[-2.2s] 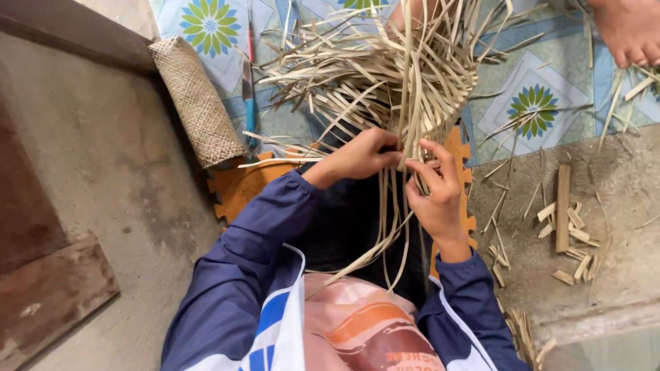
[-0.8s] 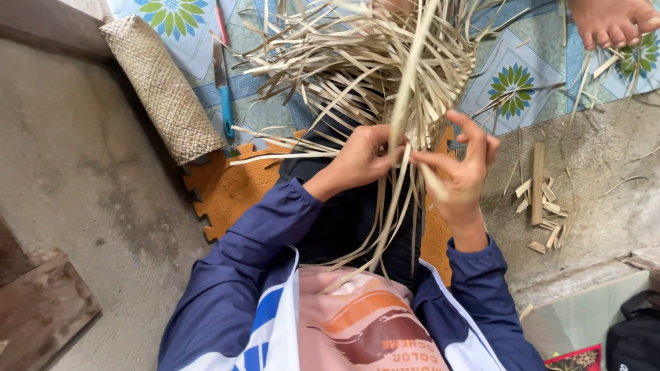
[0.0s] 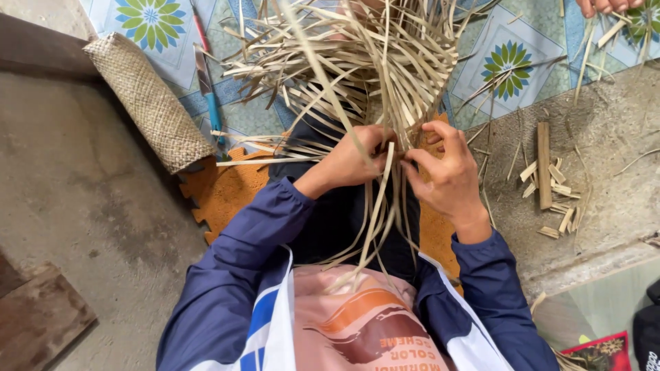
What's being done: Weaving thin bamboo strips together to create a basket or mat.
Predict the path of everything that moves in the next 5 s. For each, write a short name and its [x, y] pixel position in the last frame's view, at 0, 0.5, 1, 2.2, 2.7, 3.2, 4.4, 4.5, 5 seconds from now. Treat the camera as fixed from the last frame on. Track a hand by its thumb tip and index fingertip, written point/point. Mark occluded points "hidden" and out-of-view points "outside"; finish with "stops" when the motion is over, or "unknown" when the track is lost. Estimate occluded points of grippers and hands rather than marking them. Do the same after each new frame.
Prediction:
left hand: [395, 153]/[392, 156] [399, 161]/[396, 157] [397, 155]/[401, 151] [391, 158]/[385, 161] [401, 159]/[400, 158] [403, 159]/[396, 156] [397, 157]/[394, 158] [398, 160]/[394, 160] [406, 169]/[391, 169]
right hand: [408, 158]/[411, 155] [397, 154]/[404, 157] [394, 143]/[407, 140] [402, 162]/[402, 159] [406, 155]/[409, 157] [409, 154]/[405, 152] [407, 163]/[405, 166] [406, 165]/[402, 168] [368, 201]/[371, 196]

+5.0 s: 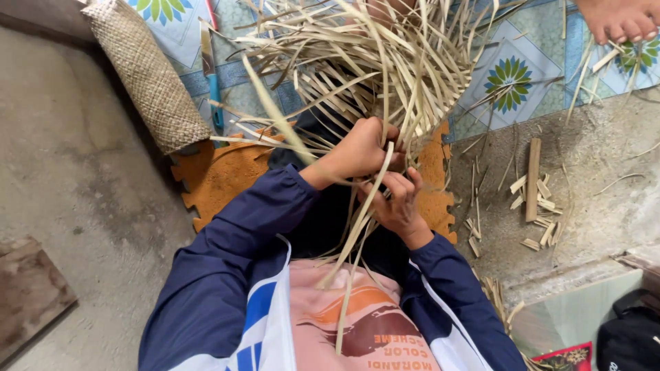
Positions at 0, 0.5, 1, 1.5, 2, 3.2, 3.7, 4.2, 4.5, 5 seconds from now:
partly woven bamboo basket with loose strips: [396, 78] [397, 101] [387, 100] [390, 87] [393, 84] [399, 83] [403, 73] [395, 77] [399, 80] [400, 91]
left hand: [405, 160]/[389, 159] [387, 113]/[386, 115] [356, 124]/[341, 126] [392, 172]/[401, 164] [412, 163]/[409, 157] [386, 150]/[367, 147] [378, 146]/[373, 148] [376, 147]/[375, 150] [374, 155]/[377, 154] [376, 151]/[370, 157]
right hand: [361, 190]/[364, 184] [342, 231]/[345, 226] [365, 266]/[331, 247] [416, 159]/[422, 159] [415, 161]/[411, 162] [400, 169]/[392, 166] [388, 152]/[382, 132] [385, 152]/[394, 143] [385, 141]/[395, 140] [382, 163]/[384, 165]

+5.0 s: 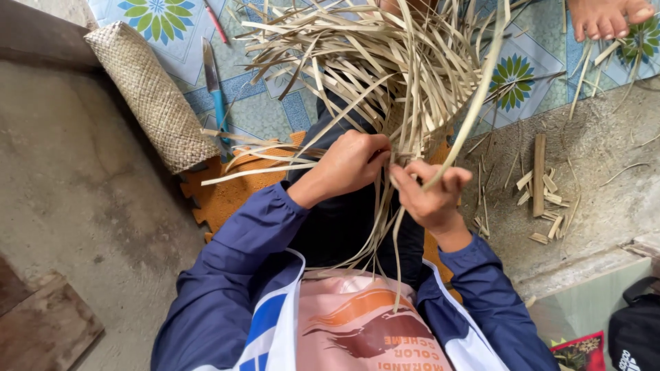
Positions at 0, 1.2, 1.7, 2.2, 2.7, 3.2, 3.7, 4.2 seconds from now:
partly woven bamboo basket with loose strips: [404, 93] [408, 95] [407, 89] [407, 91] [401, 88] [399, 87] [396, 89] [422, 76]
left hand: [387, 154]/[383, 160] [384, 160]/[391, 158] [394, 161]/[395, 160] [392, 153]/[391, 155] [392, 148]/[389, 153] [395, 154]/[384, 159] [400, 167]/[383, 168] [405, 147]/[400, 152]
right hand: [395, 164]/[398, 167] [402, 156]/[400, 157] [409, 145]/[410, 125] [397, 167]/[394, 170] [400, 167]/[391, 173] [395, 166]/[391, 168] [413, 146]/[404, 149] [417, 142]/[418, 135]

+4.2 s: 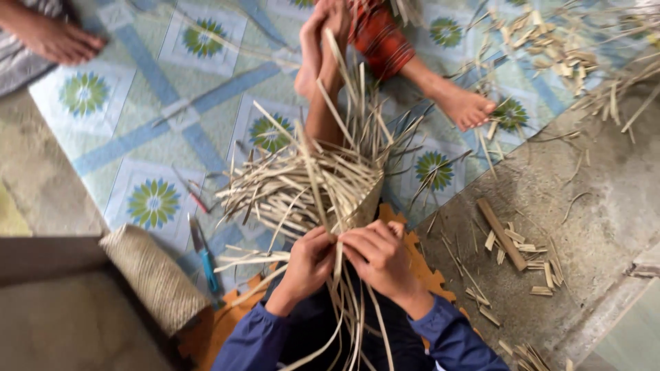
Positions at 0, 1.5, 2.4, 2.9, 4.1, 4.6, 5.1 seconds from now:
partly woven bamboo basket with loose strips: [328, 196] [356, 168] [374, 184] [369, 198] [362, 199] [364, 197] [370, 207]
left hand: [341, 247]/[339, 252] [377, 219]/[380, 211] [381, 228]/[384, 218] [388, 245]/[384, 243] [380, 242]/[374, 236] [378, 237]/[373, 235] [381, 248]/[376, 246]
right hand: [340, 242]/[339, 238] [389, 179]/[370, 196] [413, 215]/[389, 212] [414, 209]/[401, 211] [487, 213]/[475, 199] [570, 228]/[551, 212] [485, 235]/[485, 234]

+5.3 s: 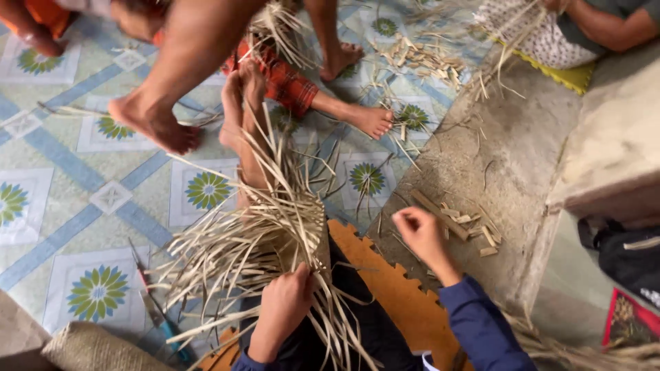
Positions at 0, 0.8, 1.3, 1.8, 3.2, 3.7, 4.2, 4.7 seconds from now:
partly woven bamboo basket with loose strips: [285, 239] [281, 227] [279, 220] [290, 227] [286, 215] [286, 213] [273, 210] [274, 205]
left hand: [309, 281]/[302, 280] [318, 247]/[316, 251] [306, 235]/[307, 233] [308, 238]/[309, 238] [332, 243]/[332, 244] [329, 237]/[332, 235] [311, 241]/[309, 243] [308, 238]/[312, 232]
right hand: [394, 221]/[394, 220] [308, 206]/[317, 205] [322, 231]/[314, 229] [323, 233]/[326, 234] [321, 237]/[310, 233] [320, 228]/[315, 229] [318, 227]/[312, 223] [328, 231]/[325, 233]

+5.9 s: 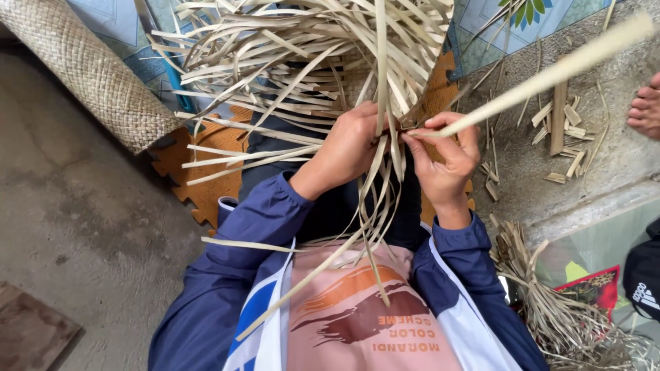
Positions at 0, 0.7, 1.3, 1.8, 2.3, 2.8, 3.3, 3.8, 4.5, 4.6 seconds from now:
partly woven bamboo basket with loose strips: [369, 56] [373, 64] [368, 71] [364, 69] [367, 74] [366, 72] stops
left hand: [395, 135]/[405, 126] [396, 141]/[394, 140] [397, 144]/[393, 146] [397, 141]/[395, 140] [400, 142]/[384, 134] [397, 140]/[383, 139] [406, 143]/[388, 139] [398, 135]/[384, 143] [356, 158]/[382, 129] [357, 154]/[380, 129]
right hand: [403, 133]/[409, 135] [412, 131]/[404, 131] [384, 156]/[390, 118] [429, 109]/[459, 92] [423, 136]/[420, 131] [411, 145]/[416, 139] [416, 131]/[414, 126] [421, 122]/[415, 121] [415, 134]/[412, 128] [413, 137]/[412, 136]

